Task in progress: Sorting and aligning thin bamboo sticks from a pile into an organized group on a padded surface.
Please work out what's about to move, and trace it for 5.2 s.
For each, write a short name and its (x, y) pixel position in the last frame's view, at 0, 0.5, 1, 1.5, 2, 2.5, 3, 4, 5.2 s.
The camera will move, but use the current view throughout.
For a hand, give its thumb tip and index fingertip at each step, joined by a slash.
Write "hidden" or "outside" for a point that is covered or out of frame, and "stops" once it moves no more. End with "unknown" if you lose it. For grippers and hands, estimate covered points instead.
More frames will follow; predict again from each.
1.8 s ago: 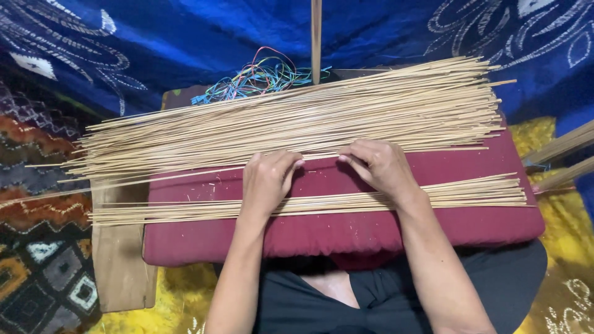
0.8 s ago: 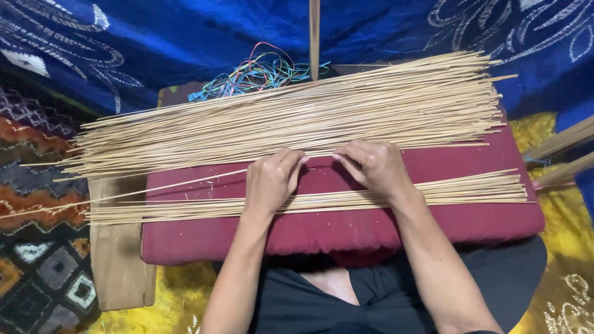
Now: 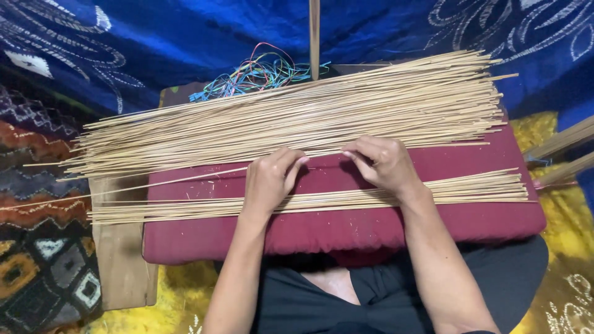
single thin bamboo stick: (199, 176) (200, 175) (203, 182) (203, 185) (221, 175) (251, 166) (255, 171) (300, 155) (307, 165)
left hand: (303, 160)/(305, 161) (302, 162)/(306, 161) (308, 163)/(309, 162) (305, 162)/(309, 162) (300, 161)/(304, 159) (297, 160)/(300, 157) (312, 166)/(314, 166) (283, 161)/(292, 158) (294, 168)/(299, 166)
right hand: (349, 153)/(344, 154) (345, 155)/(340, 159) (341, 156)/(336, 156) (345, 152)/(337, 152) (376, 144)/(373, 141) (371, 148)/(367, 150) (347, 160)/(341, 163) (359, 157)/(357, 154) (370, 162)/(369, 161)

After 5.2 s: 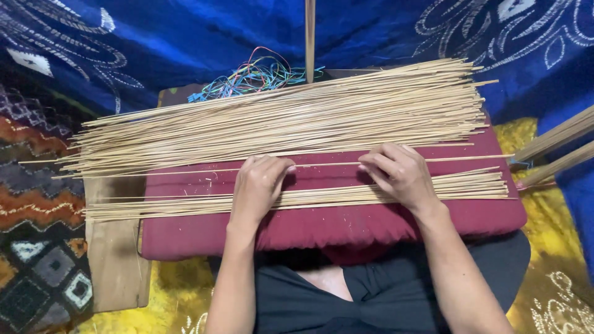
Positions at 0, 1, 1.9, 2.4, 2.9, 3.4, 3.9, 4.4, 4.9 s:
left hand: (290, 168)/(295, 166) (287, 177)/(289, 175) (301, 216)/(290, 184) (304, 210)/(284, 178) (297, 220)/(271, 188) (297, 227)/(280, 189) (297, 226)/(271, 193) (309, 233)/(296, 197) (318, 215)/(302, 190)
right hand: (364, 163)/(363, 161) (373, 173)/(371, 170) (370, 211)/(366, 179) (361, 217)/(370, 175) (362, 222)/(372, 180) (358, 220)/(368, 179) (356, 220)/(364, 181) (356, 225)/(365, 184) (352, 222)/(367, 180)

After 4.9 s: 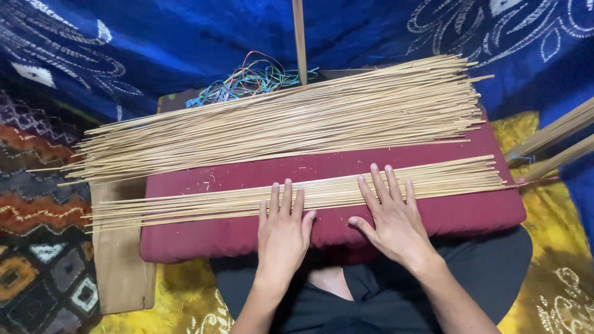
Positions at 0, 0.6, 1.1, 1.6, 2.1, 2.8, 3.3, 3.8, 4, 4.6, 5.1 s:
left hand: (314, 213)/(298, 189) (310, 200)/(289, 174) (313, 200)/(288, 173) (319, 200)/(293, 172) (317, 199)/(298, 170) (321, 198)/(296, 169) (327, 197)/(300, 170) (336, 197)/(308, 169) (336, 197)/(312, 167) stops
right hand: (349, 220)/(363, 178) (322, 231)/(323, 193) (347, 227)/(345, 188) (353, 207)/(342, 191) (375, 197)/(378, 169) (455, 168)/(483, 149) (479, 162)/(493, 144) (517, 157)/(501, 147) (511, 158)/(496, 147) (521, 157)/(502, 143) (431, 184)/(446, 154)

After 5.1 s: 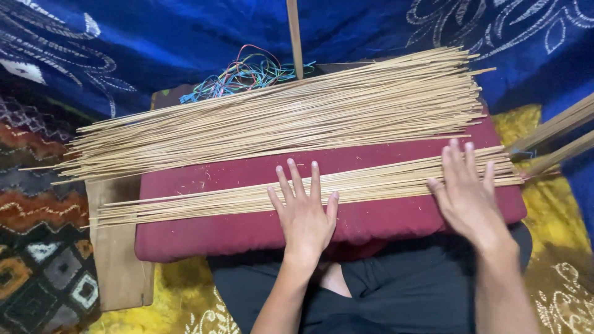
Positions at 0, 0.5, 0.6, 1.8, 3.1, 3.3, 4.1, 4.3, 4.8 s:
left hand: (337, 193)/(312, 163) (281, 198)/(258, 175) (261, 199)/(240, 176) (328, 222)/(319, 201) (329, 217)/(319, 196) stops
right hand: (434, 178)/(449, 147) (365, 207)/(369, 174) (365, 206)/(370, 173) (367, 208)/(372, 170) (368, 207)/(373, 169) (365, 209)/(369, 175) stops

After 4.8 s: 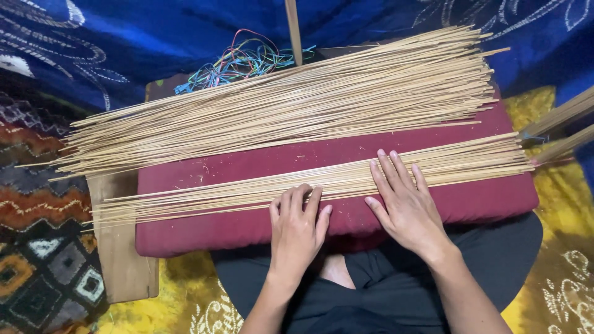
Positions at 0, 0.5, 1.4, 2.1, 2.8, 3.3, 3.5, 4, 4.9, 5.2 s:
left hand: (331, 207)/(321, 188) (328, 189)/(328, 183) (331, 197)/(331, 192) (332, 198)/(333, 191) (331, 196)/(330, 195) (330, 185)/(328, 185) stops
right hand: (368, 200)/(372, 165) (367, 200)/(371, 164) (368, 184)/(369, 180) (369, 196)/(370, 188) (370, 194)/(369, 189) (368, 192)/(370, 190) (367, 193)/(365, 186) stops

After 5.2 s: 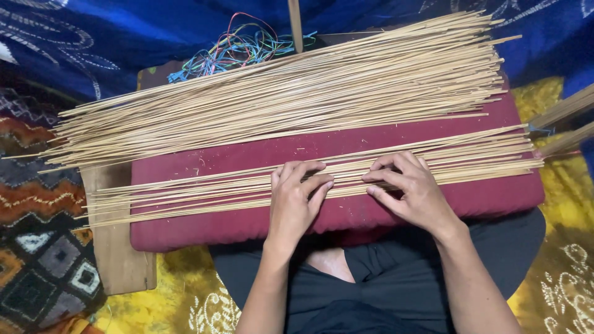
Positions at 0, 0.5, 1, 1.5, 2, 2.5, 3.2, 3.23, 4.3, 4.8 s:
left hand: (333, 184)/(333, 182) (333, 183)/(334, 180) (333, 183)/(334, 180) (335, 185)/(334, 182) (334, 180)/(333, 172) (334, 182)/(333, 176) (335, 181)/(333, 170) (335, 181)/(333, 171) (336, 184)/(329, 163) (338, 182)/(331, 166)

